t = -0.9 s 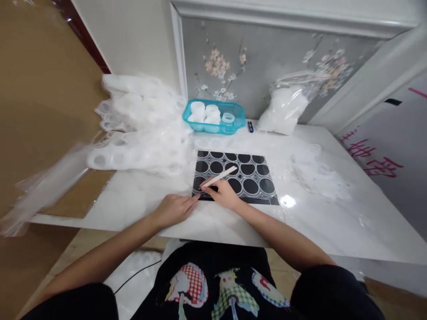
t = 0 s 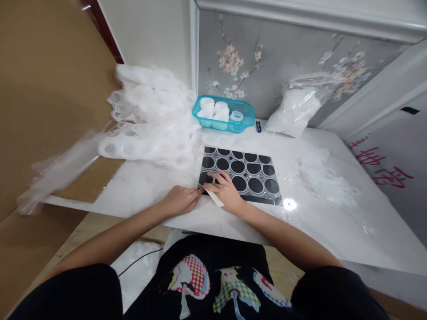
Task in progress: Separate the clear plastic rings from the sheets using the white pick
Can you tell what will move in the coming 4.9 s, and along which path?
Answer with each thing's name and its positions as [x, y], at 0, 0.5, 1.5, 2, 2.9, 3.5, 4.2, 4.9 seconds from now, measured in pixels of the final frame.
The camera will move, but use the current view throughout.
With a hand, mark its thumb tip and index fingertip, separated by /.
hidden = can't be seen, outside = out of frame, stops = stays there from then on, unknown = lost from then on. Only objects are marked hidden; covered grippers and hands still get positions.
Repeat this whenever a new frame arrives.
white pick: [213, 196] [239, 162] [213, 199] [245, 169] [241, 186] [259, 149] [259, 185] [256, 193]
left hand: [198, 197]/[204, 189] [199, 194]/[203, 190] [202, 205]/[200, 201] [203, 206]/[202, 200] [218, 211]/[215, 203] [214, 209]/[211, 202] [233, 213]/[230, 201] [236, 216]/[231, 200]
right hand: [210, 186]/[203, 187] [220, 169]/[217, 171] [207, 191]/[200, 192] [228, 168]/[224, 171] [224, 191]/[220, 191] [247, 156]/[241, 158] [240, 188]/[237, 190] [240, 192]/[235, 192]

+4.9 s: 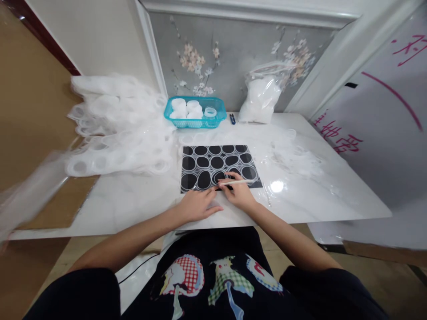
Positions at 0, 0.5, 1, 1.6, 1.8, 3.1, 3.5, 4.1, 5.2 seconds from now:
white pick: [236, 182] [255, 137] [258, 173] [246, 173] [276, 165] [264, 161] [265, 165] [263, 167] [246, 170]
bunch of clear plastic rings: hidden hidden [235, 175] [236, 174] [248, 168] [243, 177] [242, 177] [242, 178] hidden
left hand: [221, 209]/[215, 194] [221, 219]/[214, 191] [239, 202]/[231, 187] [237, 202]/[231, 188] [238, 200]/[232, 185] [233, 180]/[230, 184] [235, 179]/[231, 184] [235, 180]/[231, 185] [235, 196]/[231, 190]
right hand: [222, 185]/[217, 186] [240, 147]/[236, 150] [241, 175]/[237, 177] [237, 175]/[234, 177] [253, 164]/[250, 166] [257, 167]/[253, 169] [252, 170]/[250, 171] [255, 174]/[249, 175] [236, 175]/[233, 175]

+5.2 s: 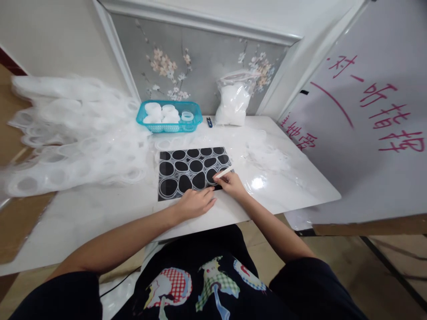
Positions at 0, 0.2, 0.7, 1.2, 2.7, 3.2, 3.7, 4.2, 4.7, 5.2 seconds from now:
white pick: [223, 172] [224, 173] [224, 189] [255, 161] [234, 171] [234, 171] [240, 171] [226, 115] [235, 103] [246, 170]
clear plastic sheet of rings: [195, 171] [195, 171] [195, 171] [195, 170] [193, 165] [192, 165] [193, 165] [188, 157] [174, 144] [191, 162]
bunch of clear plastic rings: hidden hidden hidden hidden hidden hidden hidden [206, 136] [196, 139] hidden
left hand: [214, 199]/[211, 194] [214, 198]/[210, 192] [213, 197]/[210, 190] [213, 195]/[211, 191] [203, 156]/[193, 142] [194, 150]/[181, 142] [187, 140]/[174, 133] [179, 122]/[161, 101] [194, 131]/[191, 132] [223, 188]/[224, 185]
right hand: [215, 179]/[212, 179] [215, 179]/[213, 179] [216, 188]/[211, 185] [241, 158]/[239, 164] [228, 174]/[228, 182] [228, 173]/[229, 183] [229, 173]/[229, 181] [217, 118]/[213, 120] [238, 98]/[224, 102] [233, 170]/[231, 174]

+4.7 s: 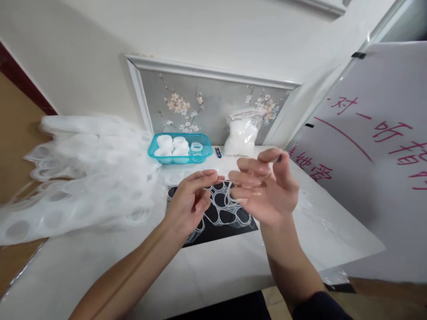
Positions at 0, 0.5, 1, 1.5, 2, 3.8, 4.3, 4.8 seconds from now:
white pick: [280, 158] [271, 211] [268, 211] [267, 213] [268, 218] [297, 186] [256, 153] [223, 163]
bunch of clear plastic rings: [230, 194] hidden hidden hidden hidden hidden [250, 188] [216, 211]
left hand: [220, 177]/[215, 175] [244, 233]/[243, 227] [245, 234]/[241, 229] [243, 236]/[241, 232] [243, 237]/[242, 234] unknown
right hand: [282, 152]/[266, 157] [255, 211]/[251, 214] [249, 216]/[245, 218] [250, 218]/[246, 220] [250, 221]/[245, 223] [278, 173]/[274, 174] [259, 153]/[247, 155] [215, 185]/[205, 188]

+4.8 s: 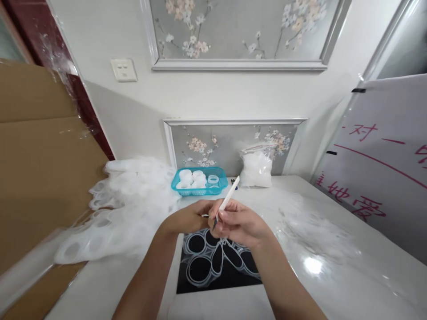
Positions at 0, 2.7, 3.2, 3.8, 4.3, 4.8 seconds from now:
white pick: [228, 197] [251, 182] [247, 184] [255, 230] [271, 226] [209, 234]
clear plastic sheet of rings: [218, 256] [218, 256] [218, 256] [222, 247] [227, 251] [230, 248]
right hand: [221, 215]/[214, 218] [251, 177]/[248, 180] [249, 178]/[244, 182] [241, 232]/[243, 240] [253, 227]/[252, 230] [194, 250]/[194, 254]

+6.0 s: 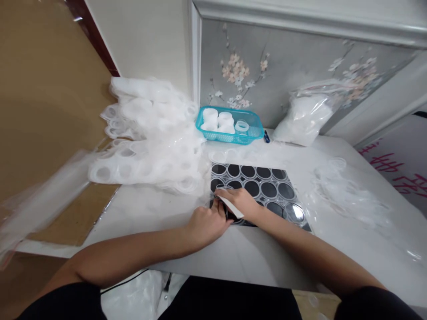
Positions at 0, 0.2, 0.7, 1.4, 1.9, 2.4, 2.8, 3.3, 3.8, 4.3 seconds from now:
white pick: [229, 204] [298, 143] [260, 184] [259, 186] [252, 200] [253, 163] [279, 173] [300, 176] [263, 183] [261, 180]
bunch of clear plastic rings: hidden hidden [242, 186] [242, 186] [241, 189] [253, 187] [265, 184] [280, 181] [257, 187] [255, 186]
left hand: [229, 221]/[220, 204] [228, 219]/[219, 207] [230, 215]/[232, 199] [230, 214]/[231, 198] [230, 214]/[232, 197] [229, 215]/[231, 199] [234, 201]/[233, 190] [243, 176]/[240, 174] [238, 169]/[235, 171] [230, 169]/[230, 173]
right hand: [224, 195]/[217, 190] [262, 145]/[256, 146] [238, 190]/[234, 190] [237, 191]/[233, 191] [237, 197]/[230, 195] [255, 166]/[249, 165] [268, 174]/[262, 177] [286, 174]/[273, 173] [245, 189]/[241, 192] [244, 189]/[241, 191]

